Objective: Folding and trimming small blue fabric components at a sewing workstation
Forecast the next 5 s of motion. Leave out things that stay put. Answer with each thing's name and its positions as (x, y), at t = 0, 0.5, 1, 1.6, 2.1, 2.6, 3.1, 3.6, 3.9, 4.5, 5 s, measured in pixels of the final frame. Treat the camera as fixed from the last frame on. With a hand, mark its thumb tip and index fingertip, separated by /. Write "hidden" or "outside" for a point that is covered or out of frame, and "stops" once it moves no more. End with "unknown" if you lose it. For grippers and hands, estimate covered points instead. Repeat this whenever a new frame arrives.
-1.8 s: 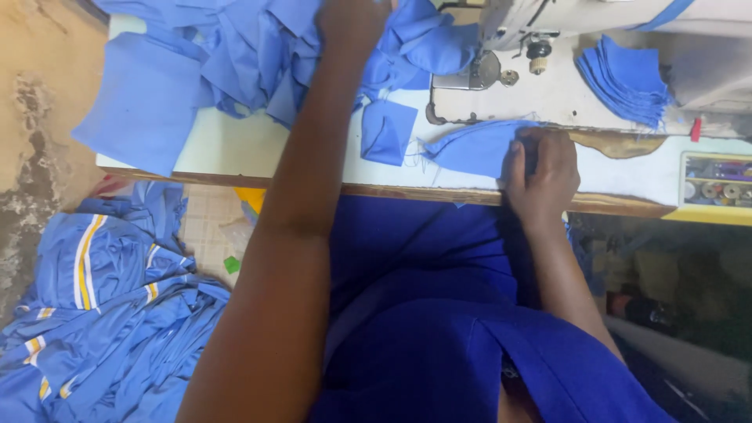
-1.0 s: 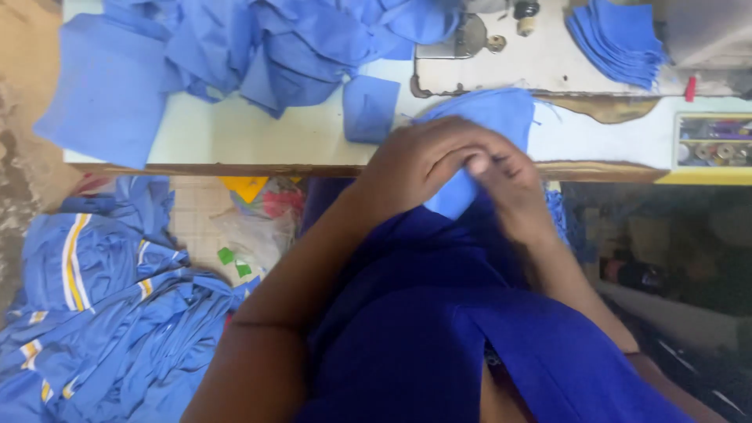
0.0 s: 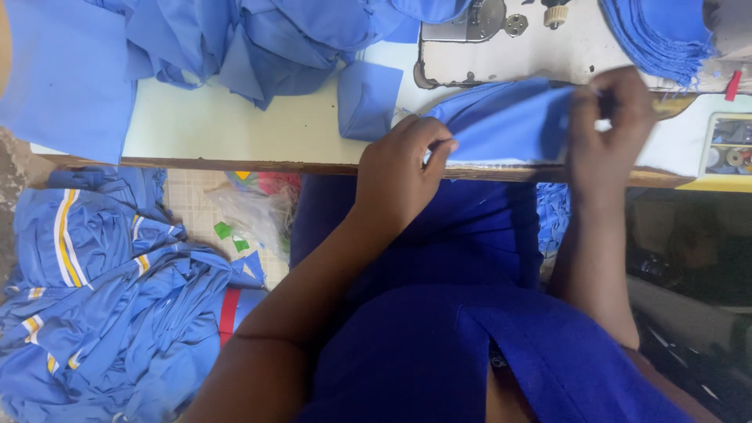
small blue fabric piece: (515, 129) (495, 126) hidden hidden hidden hidden hidden hidden hidden hidden hidden
small blue fabric piece: (368, 101) (368, 101) (380, 92) (384, 121) (454, 221) (493, 126) hidden hidden hidden hidden hidden
small blue fabric piece: hidden hidden hidden hidden hidden hidden hidden outside outside (448, 212) (490, 153)
left hand: (449, 144)/(444, 148) (446, 153)/(430, 155) (403, 111)/(375, 101) (356, 115)/(343, 114) (446, 198)/(457, 186) (449, 122)/(446, 113) (452, 27)/(450, 19) outside outside (434, 171)/(435, 157) (431, 145)/(425, 138)
right hand: (585, 92)/(583, 101) (548, 87)/(550, 90) (562, 88)/(571, 79) (465, 138)/(470, 137) (463, 204)/(463, 173) (544, 104)/(555, 103) (539, 91)/(556, 79) (533, 99)/(546, 85) (576, 101)/(610, 78) (464, 204)/(466, 200) (534, 138)/(549, 136)

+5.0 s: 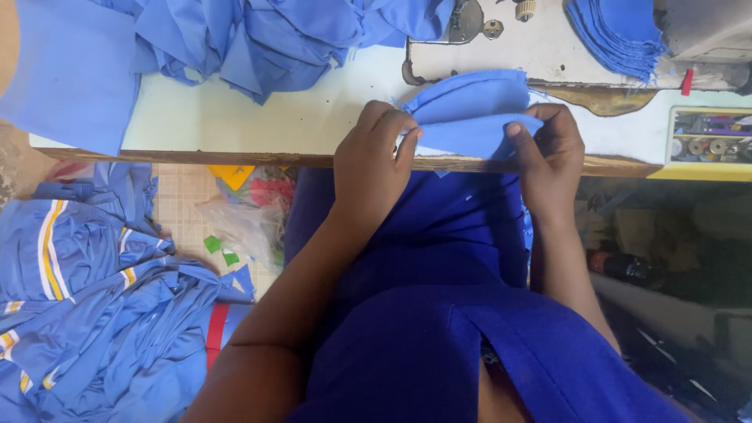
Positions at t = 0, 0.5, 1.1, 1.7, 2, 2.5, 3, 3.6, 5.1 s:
black-handled tailor's scissors: hidden hidden hidden hidden outside (674, 233) (499, 253) (496, 246) (481, 209)
stack of tapered blue fabric pieces: (472, 96) (472, 96) (450, 107) (406, 177) (429, 163) (411, 149) (406, 162) (406, 160) (446, 170)
small blue fabric piece: (470, 136) (468, 111) hidden hidden hidden hidden hidden hidden hidden
left hand: (415, 128)/(409, 121) (430, 120)/(414, 121) (424, 138)/(410, 127) (407, 193)/(413, 186) (421, 189)/(433, 170) (402, 153)/(420, 172) (399, 166)/(412, 181) (412, 171)/(412, 179) (454, 197)/(456, 179)
right hand: (510, 124)/(523, 121) (506, 92)/(517, 87) (465, 119)/(460, 92) (556, 130)/(551, 107) outside (642, 247)/(618, 265) (494, 304)/(528, 278) (489, 297)/(525, 270) (478, 248)/(502, 238)

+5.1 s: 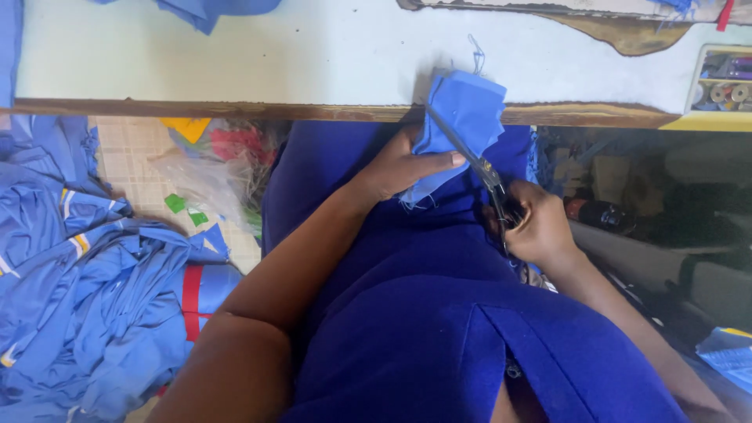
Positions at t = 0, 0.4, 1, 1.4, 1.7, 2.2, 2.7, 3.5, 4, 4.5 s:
black-handled tailor's scissors: (489, 176) (480, 167) (564, 223) (516, 198) (503, 193) (490, 184) outside outside stops
stack of tapered blue fabric pieces: (452, 132) (450, 130) (445, 137) (454, 143) (460, 139) (453, 150) (469, 152) (458, 155) (625, 144) outside
bunch of blue fabric offcuts: hidden hidden (636, 59) (636, 59) (636, 59) (636, 59) (636, 59) (602, 89) hidden hidden
left hand: (461, 163)/(463, 142) (462, 162)/(464, 143) (457, 146)/(456, 140) (468, 155)/(469, 146) (469, 150)/(472, 141) (469, 161)/(468, 150) (492, 153)/(488, 148) (480, 158)/(459, 159) (669, 145)/(646, 147) unknown
right hand: (480, 216)/(505, 204) (475, 200)/(498, 192) (548, 267)/(553, 261) (493, 253)/(527, 224) (492, 230)/(512, 226) (484, 219)/(501, 225) outside/(740, 163) (623, 128)/(610, 108) (597, 177)/(581, 164) outside

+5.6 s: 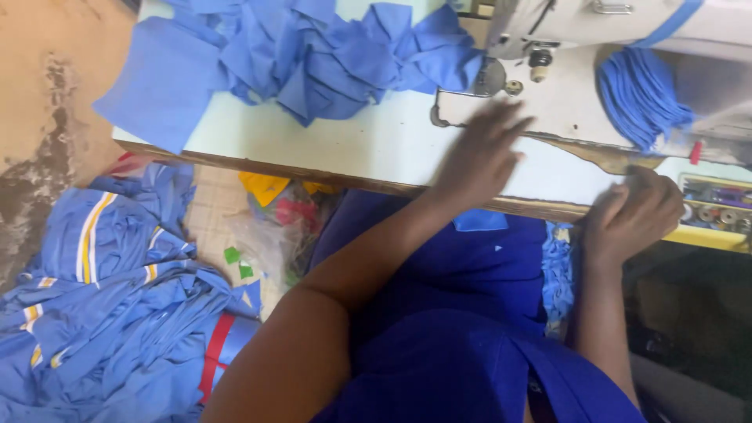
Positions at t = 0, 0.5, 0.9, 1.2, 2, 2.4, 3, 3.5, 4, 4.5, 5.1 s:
black-handled tailor's scissors: outside outside outside outside outside outside (672, 248) (546, 211) (610, 131) stops
small blue fabric piece: hidden (451, 96) (441, 114) (490, 150) (580, 177) (530, 157) (530, 157) (530, 157) (530, 157) (530, 157) hidden
small blue fabric piece: hidden hidden hidden hidden (434, 144) (436, 148) (426, 172) (411, 175) (486, 193) (544, 159) (517, 148)
left hand: (520, 153)/(532, 113) (442, 165)/(454, 146) (411, 140)/(412, 108) (393, 139)/(392, 114) (453, 153)/(457, 149) (426, 144)/(429, 135) (431, 154)/(409, 168) (410, 158)/(412, 157) (488, 172)/(491, 177) (502, 160)/(504, 159) (471, 155)/(462, 147)
right hand: (627, 188)/(637, 170) (456, 153)/(453, 115) (478, 140)/(477, 138) (520, 154)/(513, 157) (629, 155)/(624, 158) (725, 173)/(731, 164) (645, 285)/(625, 299) (530, 240)/(545, 259) (601, 174)/(615, 169) (586, 144)/(586, 161) (479, 168)/(501, 135)

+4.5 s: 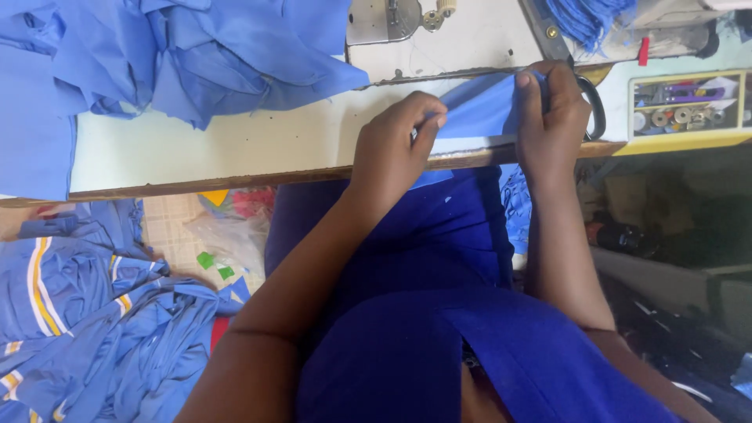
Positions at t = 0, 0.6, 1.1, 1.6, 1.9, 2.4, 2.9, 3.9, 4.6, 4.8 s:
small blue fabric piece: (482, 114) (448, 108) (419, 119) (419, 119) (419, 119) (419, 119) hidden hidden hidden hidden
small blue fabric piece: hidden hidden outside (344, 123) (378, 194) (397, 204) (421, 125) (417, 118) stops
small blue fabric piece: hidden hidden hidden hidden hidden hidden hidden outside (366, 224) (405, 215)
left hand: (438, 120)/(441, 117) (406, 118)/(393, 111) (304, 5)/(277, 4) (349, 78)/(365, 87) (385, 174)/(379, 143) (399, 172)/(396, 170) (382, 129)/(386, 126) outside (377, 175)/(364, 131) (409, 181)/(414, 182)
right hand: (530, 75)/(533, 94) (415, 134)/(431, 89) (371, 173)/(372, 108) (359, 153)/(386, 82) (399, 178)/(392, 173) (415, 170)/(415, 175) (463, 93)/(471, 99) (384, 170)/(392, 105) (379, 215)/(377, 199) (414, 204)/(419, 176)

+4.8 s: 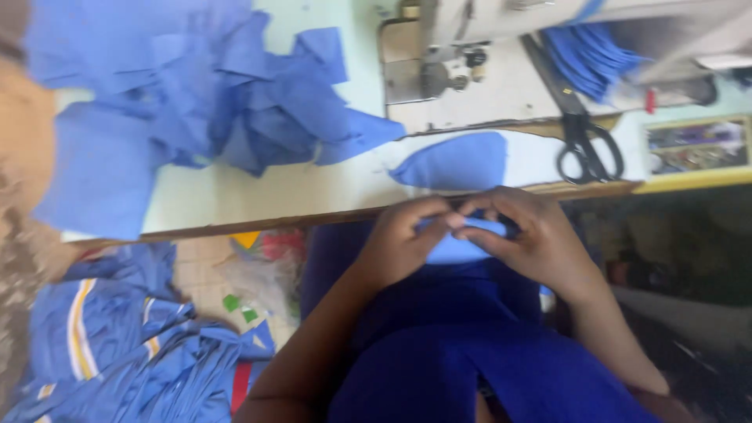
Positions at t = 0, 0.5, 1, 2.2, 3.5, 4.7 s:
small blue fabric piece: (461, 241) (461, 193) (449, 155) (449, 155) hidden hidden
small blue fabric piece: (362, 135) (362, 135) (382, 123) (465, 191) (456, 161) hidden
small blue fabric piece: hidden hidden hidden hidden (443, 233) (450, 155)
left hand: (456, 214)/(459, 215) (421, 192)/(416, 191) (392, 133)/(387, 119) (426, 190)/(425, 196) (431, 211)/(442, 200) (299, 72)/(307, 65)
right hand: (460, 235)/(463, 210) (499, 172)/(497, 173) (494, 139)/(523, 115) (499, 164)/(512, 166) (462, 209)/(463, 203) (511, 145)/(524, 137)

